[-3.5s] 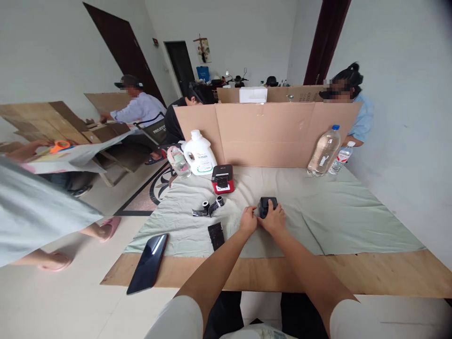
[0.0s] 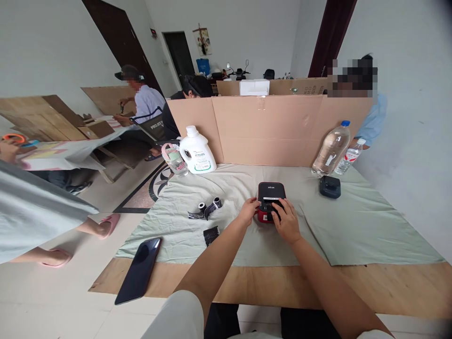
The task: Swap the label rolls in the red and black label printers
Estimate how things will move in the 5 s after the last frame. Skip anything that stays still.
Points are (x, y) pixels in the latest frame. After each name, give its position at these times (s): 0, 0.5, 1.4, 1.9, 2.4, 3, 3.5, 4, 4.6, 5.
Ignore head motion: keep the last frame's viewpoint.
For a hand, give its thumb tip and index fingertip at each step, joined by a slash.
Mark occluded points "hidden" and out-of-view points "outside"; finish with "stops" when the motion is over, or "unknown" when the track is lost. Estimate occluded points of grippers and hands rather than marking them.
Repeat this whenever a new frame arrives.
black label roll: hidden hidden hidden (271, 198) (262, 214) (192, 221) (201, 221) (202, 220) stops
black label roll: (217, 203) (217, 203) (217, 203) (217, 203) (217, 203) (217, 203) (217, 203) (217, 203) (245, 196) (273, 212)
left hand: (261, 203)/(259, 197) (263, 203)/(259, 185) (260, 196)/(258, 191) (257, 196)/(259, 193) (260, 210)/(260, 202) (198, 218)/(196, 214) (208, 225)/(205, 217) (217, 204)/(217, 194) (244, 196)/(244, 190) (272, 219)/(274, 209)
right hand: (274, 212)/(272, 204) (275, 213)/(272, 204) (274, 198)/(269, 197) (272, 203)/(270, 202) (261, 213)/(260, 208) (253, 244)/(256, 248) (254, 244)/(257, 247) (254, 243)/(257, 246) (262, 224)/(260, 227) (275, 216)/(273, 212)

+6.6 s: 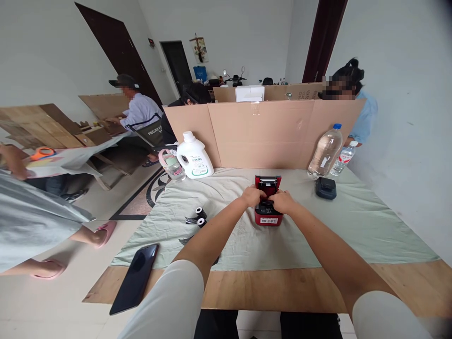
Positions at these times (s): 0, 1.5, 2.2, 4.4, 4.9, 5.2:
red label printer with black lid: (268, 203) (268, 205) (269, 204) (217, 185) stops
left hand: (258, 199)/(266, 198) (259, 201)/(269, 201) (266, 212)/(268, 207) (200, 183)/(204, 184) (265, 208)/(263, 202) (275, 230)/(276, 224)
right hand: (274, 202)/(268, 204) (270, 215)/(269, 207) (268, 216)/(271, 204) (225, 192)/(228, 187) (317, 189)/(340, 185) (312, 188)/(334, 183)

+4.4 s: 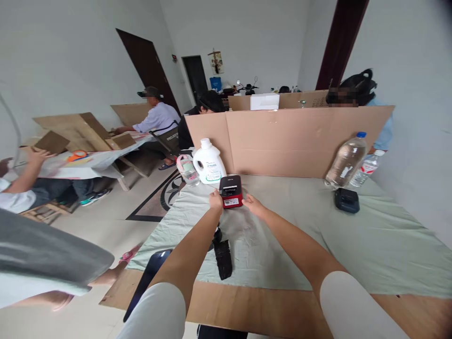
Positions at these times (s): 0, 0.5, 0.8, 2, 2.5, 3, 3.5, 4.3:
black label printer: (347, 201) (349, 198) (348, 197) (282, 222) stops
left hand: (215, 189)/(218, 190) (282, 218)/(280, 212) (293, 243)/(293, 237) (272, 222)/(275, 218) (272, 217)/(274, 217) (272, 215)/(273, 217) (270, 221)/(273, 213) (269, 222)/(274, 215)
right hand: (240, 199)/(242, 194) (337, 201)/(364, 197) (330, 199)/(356, 195) (276, 233)/(291, 216) (282, 234)/(291, 216) (284, 234)/(285, 219) stops

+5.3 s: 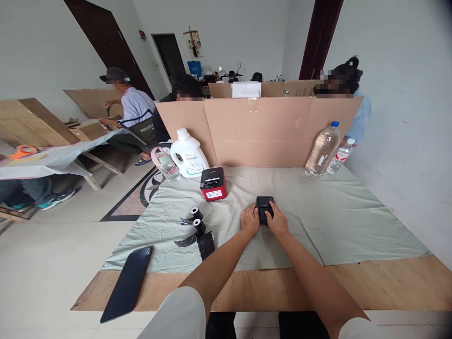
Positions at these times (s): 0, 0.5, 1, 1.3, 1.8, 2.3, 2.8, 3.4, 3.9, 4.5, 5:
black label roll: (196, 214) (196, 214) (196, 214) (196, 214) (196, 214) (196, 214) (196, 214) (194, 213) (216, 196) (265, 199) (264, 199)
white label roll: hidden hidden hidden (265, 201) (263, 202) (264, 197) (220, 242) (190, 246) stops
left hand: (256, 209)/(257, 205) (256, 206)/(257, 200) (256, 206)/(256, 201) (257, 209)/(256, 202) (258, 212)/(256, 204) (252, 211)/(250, 206) (222, 243)/(220, 236) (195, 212)/(188, 211) (221, 198)/(218, 194) (267, 203)/(264, 197) (268, 201)/(265, 197)
right hand: (268, 211)/(270, 201) (270, 207)/(272, 201) (272, 189)/(273, 193) (272, 190)/(271, 195) (264, 203)/(264, 203) (266, 199)/(263, 196) (245, 246)/(244, 244) (250, 251)/(249, 251) (256, 235)/(255, 234) (268, 211)/(271, 207) (270, 213)/(271, 209)

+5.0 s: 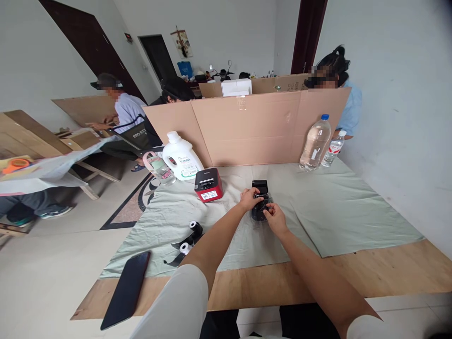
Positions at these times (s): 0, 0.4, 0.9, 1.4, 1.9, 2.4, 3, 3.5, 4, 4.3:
left hand: (263, 199)/(260, 195) (260, 201)/(259, 196) (260, 202)/(259, 197) (254, 186)/(256, 178) (253, 198)/(263, 196) (256, 208)/(263, 202) (256, 211)/(261, 203) (243, 211)/(250, 201) (252, 209)/(256, 202) (250, 203)/(252, 205)
right hand: (265, 210)/(266, 206) (265, 209)/(265, 206) (264, 210)/(264, 207) (265, 212)/(264, 209) (264, 212)/(264, 209) (266, 210)/(265, 200) (264, 211)/(264, 202) (266, 206)/(266, 199) (268, 203)/(267, 200) (267, 201)/(266, 201)

